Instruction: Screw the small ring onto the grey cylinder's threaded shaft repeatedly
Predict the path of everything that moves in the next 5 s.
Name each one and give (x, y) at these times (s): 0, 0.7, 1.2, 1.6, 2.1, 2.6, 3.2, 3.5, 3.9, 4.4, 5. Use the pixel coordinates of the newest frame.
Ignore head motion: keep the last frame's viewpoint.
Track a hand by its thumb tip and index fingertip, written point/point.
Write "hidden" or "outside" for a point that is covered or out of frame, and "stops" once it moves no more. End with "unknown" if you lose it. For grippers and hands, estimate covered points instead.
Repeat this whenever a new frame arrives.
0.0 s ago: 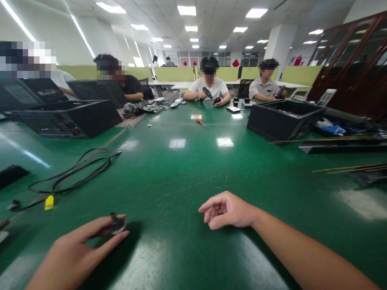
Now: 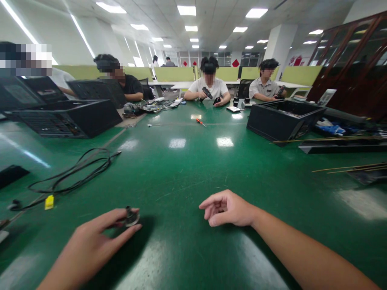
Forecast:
grey cylinder with threaded shaft: (131, 217) (202, 207) (204, 204) (203, 201) stops
left hand: (151, 222)/(149, 213) (204, 215)/(207, 206) (205, 210)/(207, 193) (205, 208)/(206, 189) (205, 206)/(207, 192) (207, 206)/(208, 198) (206, 206)/(208, 198) stops
right hand: (210, 228)/(200, 208) (215, 212)/(209, 199) (212, 213)/(207, 200) (211, 206)/(206, 202) (210, 204)/(207, 200) (212, 204)/(209, 201) stops

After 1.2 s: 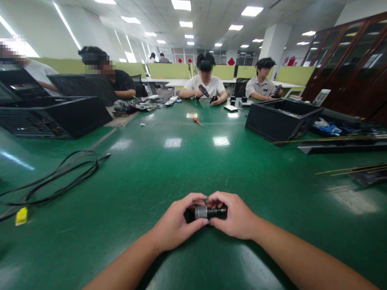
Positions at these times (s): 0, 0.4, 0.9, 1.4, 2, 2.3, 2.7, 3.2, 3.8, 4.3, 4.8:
right hand: (213, 222)/(207, 208) (211, 215)/(207, 210) (211, 212)/(207, 208) (212, 212)/(209, 209) stops

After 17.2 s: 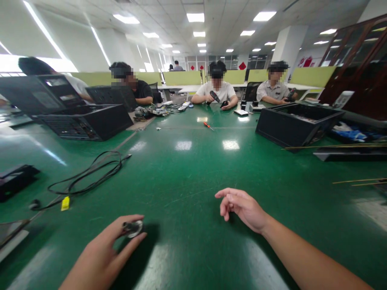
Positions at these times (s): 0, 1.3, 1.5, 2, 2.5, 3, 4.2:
grey cylinder with threaded shaft: (132, 228) (215, 206) (215, 208) stops
left hand: (142, 237)/(141, 222) (219, 215)/(223, 204) stops
right hand: (226, 195)/(216, 198) (225, 214)/(221, 205) (225, 214)/(219, 205) (223, 213)/(221, 213) stops

